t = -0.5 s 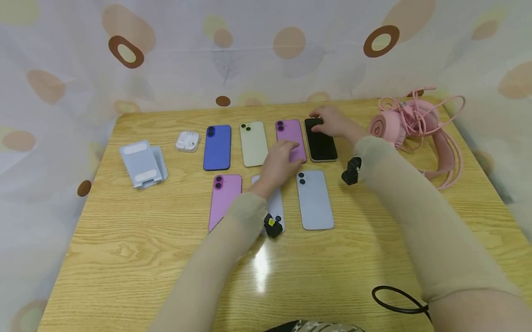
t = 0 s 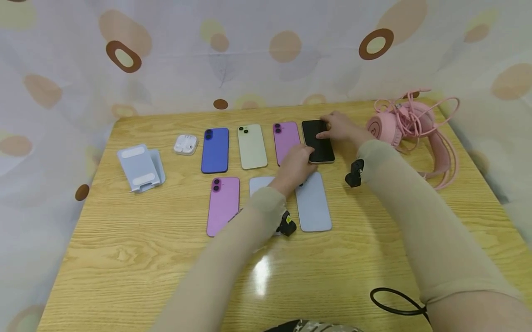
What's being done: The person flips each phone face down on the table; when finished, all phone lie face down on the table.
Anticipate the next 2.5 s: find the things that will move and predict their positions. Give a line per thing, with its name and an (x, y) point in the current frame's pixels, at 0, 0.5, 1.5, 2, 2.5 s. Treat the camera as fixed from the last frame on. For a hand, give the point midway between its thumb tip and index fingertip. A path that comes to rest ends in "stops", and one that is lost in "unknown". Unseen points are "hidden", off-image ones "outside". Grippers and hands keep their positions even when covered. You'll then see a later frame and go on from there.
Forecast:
right hand: (323, 128) (323, 132) (326, 116) (322, 117) (309, 116)

